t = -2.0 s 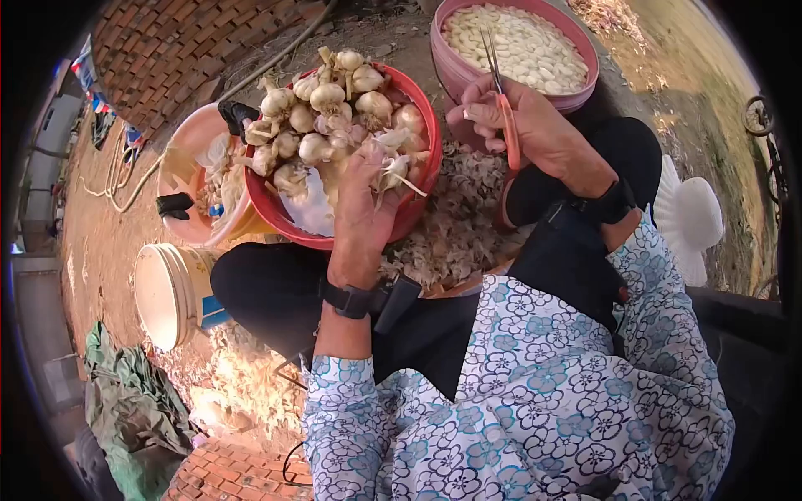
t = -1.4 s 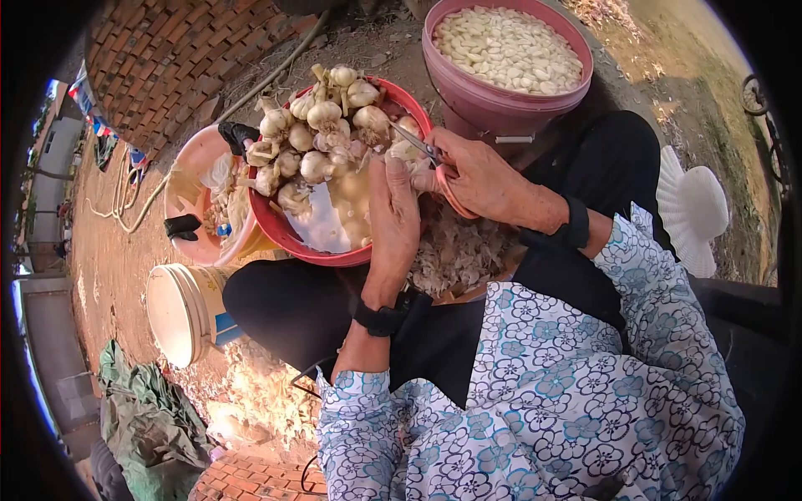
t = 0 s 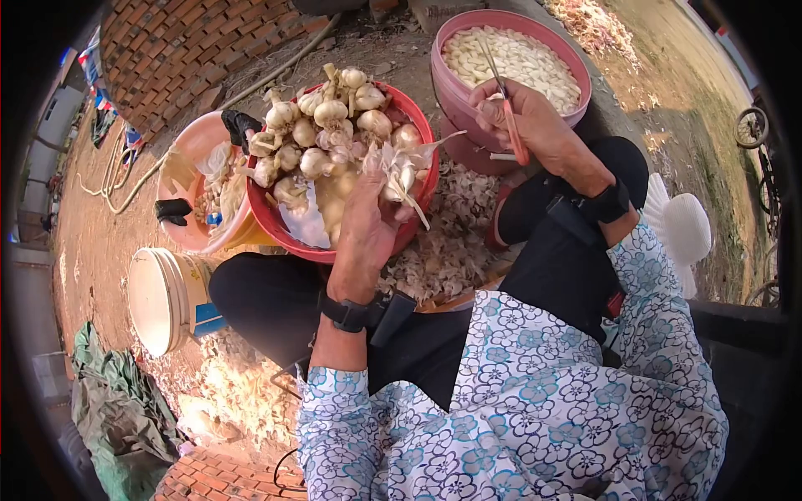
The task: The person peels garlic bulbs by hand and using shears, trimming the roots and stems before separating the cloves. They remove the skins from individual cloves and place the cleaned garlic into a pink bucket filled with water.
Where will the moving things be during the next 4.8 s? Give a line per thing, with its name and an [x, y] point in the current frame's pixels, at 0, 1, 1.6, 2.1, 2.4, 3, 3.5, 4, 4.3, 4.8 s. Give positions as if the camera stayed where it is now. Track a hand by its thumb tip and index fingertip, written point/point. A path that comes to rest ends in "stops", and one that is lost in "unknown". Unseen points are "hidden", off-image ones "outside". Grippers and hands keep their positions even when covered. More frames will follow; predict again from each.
orange-handled scissors: [506, 101] [436, 184] [451, 161] [458, 149] [452, 156] [489, 121] [469, 136] [457, 148] [460, 141] [463, 141]
partly peeled garlic bulb: [401, 170] [412, 178] [404, 187] [407, 181] [410, 177] [411, 179] [396, 183] [395, 182] [397, 182] [412, 194]
left hand: [378, 164]/[393, 155] [390, 164]/[412, 159] [389, 157]/[417, 162] [430, 176]/[421, 162] [426, 176]/[424, 165] [420, 168]/[425, 156] [392, 159]/[403, 152] [395, 159]/[404, 153] [396, 160]/[405, 156] [391, 156]/[416, 156]
right hand: [480, 106]/[477, 109] [420, 197]/[429, 174] [438, 167]/[429, 178] [432, 150]/[432, 152] [429, 165]/[419, 153] [475, 135]/[465, 106] [477, 153]/[447, 118] [466, 156]/[441, 124] [458, 149]/[449, 119] [445, 154]/[450, 151]

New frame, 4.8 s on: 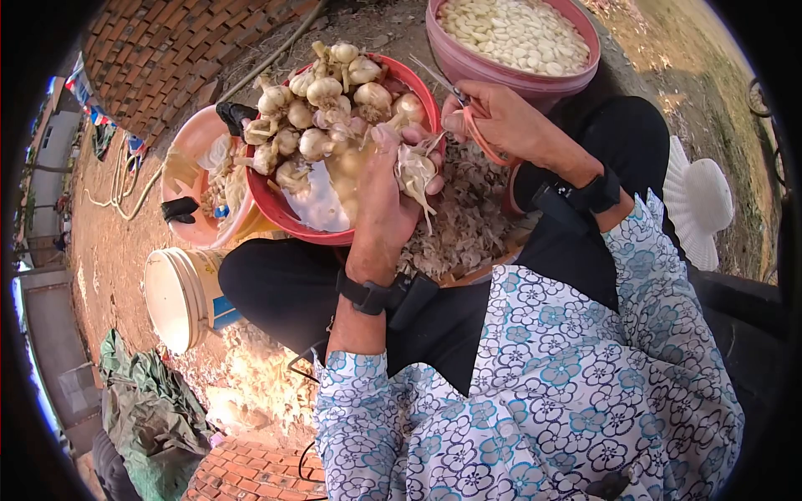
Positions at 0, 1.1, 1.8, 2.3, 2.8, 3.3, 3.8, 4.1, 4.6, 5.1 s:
orange-handled scissors: [466, 106] [428, 167] [434, 173] [130, 142] [431, 133] [445, 146] [463, 72] [471, 97] [437, 124] [436, 113]
partly peeled garlic bulb: [415, 168] [394, 165] [388, 177] [395, 163] [376, 143] [401, 132] [423, 140] [414, 138] [413, 146] [414, 145]
left hand: [388, 129]/[415, 126] [368, 135]/[394, 141] [367, 134]/[395, 138] [359, 145]/[388, 133] [370, 141]/[386, 133] [403, 140]/[421, 127] [415, 149]/[431, 129] [389, 138]/[417, 133] [398, 139]/[421, 130] [404, 141]/[424, 142]
right hand: [448, 122]/[453, 118] [409, 179]/[408, 165] [405, 188]/[399, 173] [118, 164]/[105, 141] [412, 140]/[387, 117] [439, 149]/[419, 137] [452, 87]/[447, 78] [440, 102]/[422, 67] [428, 145]/[398, 119] [426, 124]/[424, 116]

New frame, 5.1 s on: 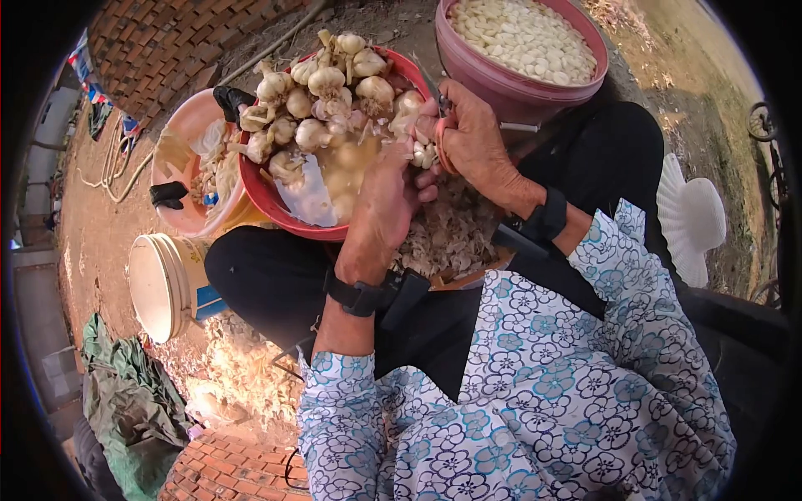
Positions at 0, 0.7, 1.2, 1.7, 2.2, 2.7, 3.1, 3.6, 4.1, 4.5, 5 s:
orange-handled scissors: [444, 113] [448, 104] [450, 132] [462, 121] [465, 131] [456, 143] [555, 9] [438, 161] [432, 179] [430, 181] [440, 152]
partly peeled garlic bulb: [419, 143] [419, 142] [425, 150] [414, 142] [415, 141] [423, 154] [409, 152] [404, 141] [405, 160] [406, 167] [376, 159]
left hand: [409, 138]/[429, 141] [413, 148]/[430, 137] [420, 149]/[436, 139] [420, 139]/[426, 125] [413, 145]/[425, 138] [429, 159]/[437, 164] [383, 137]/[405, 128] [385, 142]/[407, 131] [384, 146]/[403, 137] [391, 149]/[409, 137] [379, 145]/[409, 140]
right hand: [432, 123]/[431, 114] [429, 108]/[422, 93] [445, 140]/[425, 118] [430, 129]/[426, 114] [451, 136]/[437, 117] [436, 154]/[441, 140] [532, 3]/outside [416, 173]/[426, 153] [420, 198]/[428, 173] [417, 201]/[427, 176] [416, 168]/[409, 177]

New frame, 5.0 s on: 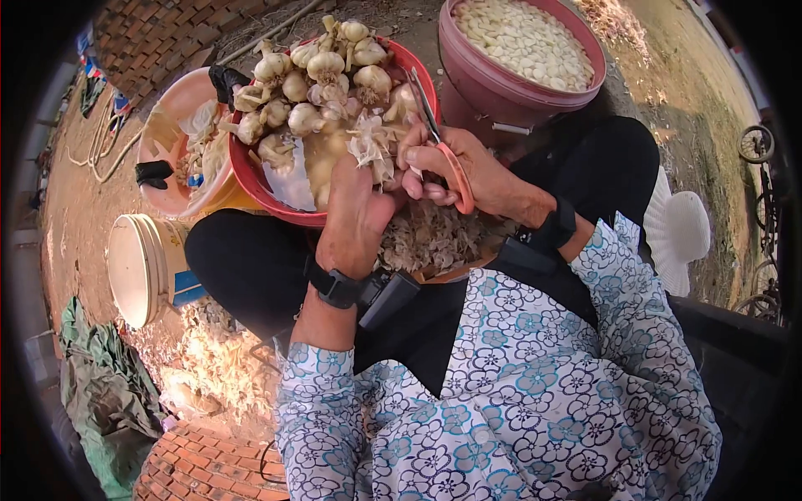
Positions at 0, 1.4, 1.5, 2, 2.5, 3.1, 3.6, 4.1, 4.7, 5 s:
orange-handled scissors: [439, 142] [389, 97] [401, 122] [440, 113] [431, 122] [461, 103] [471, 79] [319, 81] [400, 133] [402, 117]
partly peeled garlic bulb: [372, 144] [346, 126] [368, 128] [411, 105] [395, 117] [414, 115] [433, 84] [242, 21] hidden hidden
small white garlic clove: hidden hidden hidden hidden hidden hidden [406, 142] [403, 161] hidden hidden
garlic clove with pinkish skin: hidden hidden hidden hidden hidden hidden [404, 118] [386, 146] hidden hidden
left hand: [377, 130]/[408, 128] [364, 145]/[351, 115] [382, 144]/[368, 116] [412, 120]/[405, 124] [385, 129]/[394, 137] [389, 106]/[414, 103] [390, 115]/[409, 107] [361, 114]/[376, 126] [379, 138]/[381, 124] [383, 124]/[387, 109]
right hand: [414, 154]/[405, 164] [375, 107]/[371, 79] [390, 138]/[390, 105] [423, 115]/[422, 101] [405, 132]/[416, 151] [429, 100]/[434, 120] [437, 77]/[434, 93] [263, 92]/[267, 57] [413, 140]/[385, 121] [409, 129]/[383, 102]

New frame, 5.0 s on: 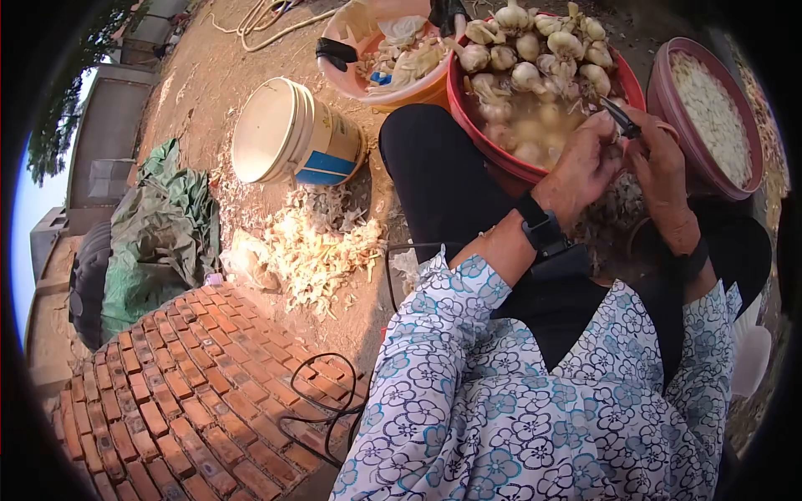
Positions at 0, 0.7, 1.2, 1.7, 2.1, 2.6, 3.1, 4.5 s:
orange-handled scissors: [632, 130] [667, 130] [659, 135] [657, 145] [761, 131] [668, 145] [678, 149] [662, 183]
left hand: [611, 125]/[617, 115] [635, 136]/[643, 128] [639, 132]/[641, 140] [631, 133]/[633, 144] [637, 140]/[641, 127] [650, 148]/[645, 137] [647, 144]/[642, 135] [638, 150]/[649, 136]
right hand: [630, 142]/[626, 110] [662, 150]/[660, 131] [658, 150]/[660, 127] [646, 148]/[646, 133] unknown

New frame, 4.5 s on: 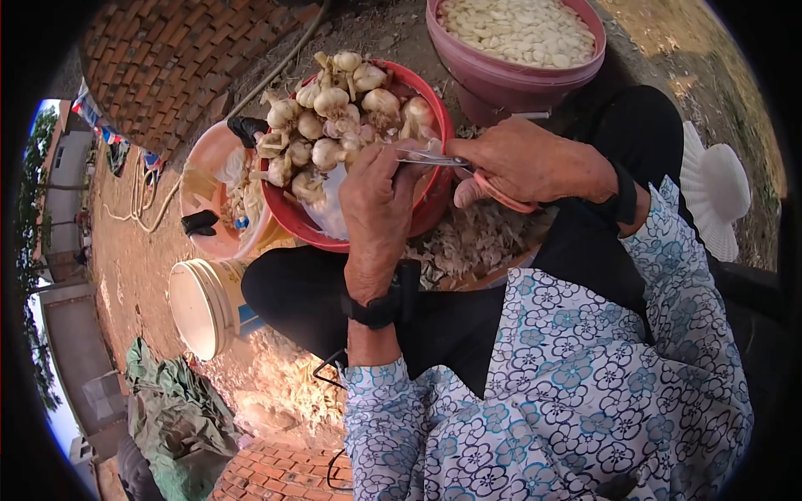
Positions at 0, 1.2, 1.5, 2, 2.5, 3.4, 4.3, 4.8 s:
orange-handled scissors: [466, 167] [456, 169] [463, 126] [458, 121] [456, 117] [502, 159] [457, 146] outside
garlic clove with pinkish skin: [409, 155] [410, 148] [408, 158] [426, 164] [422, 161] hidden hidden hidden
loose garlic clove: hidden hidden hidden hidden hidden [360, 153] [443, 153] hidden
left hand: [417, 164]/[415, 143] [406, 156]/[415, 136] [406, 155]/[401, 139] [421, 159]/[417, 154] [434, 169]/[430, 142] [349, 152]/[361, 141] [427, 157]/[433, 163] [475, 184]/[484, 190]
right hand: [459, 201]/[463, 159] [443, 196]/[450, 184] [431, 158]/[429, 119] [440, 148]/[444, 124] [438, 143]/[444, 119] [520, 158]/[494, 151] [450, 163]/[431, 140] outside

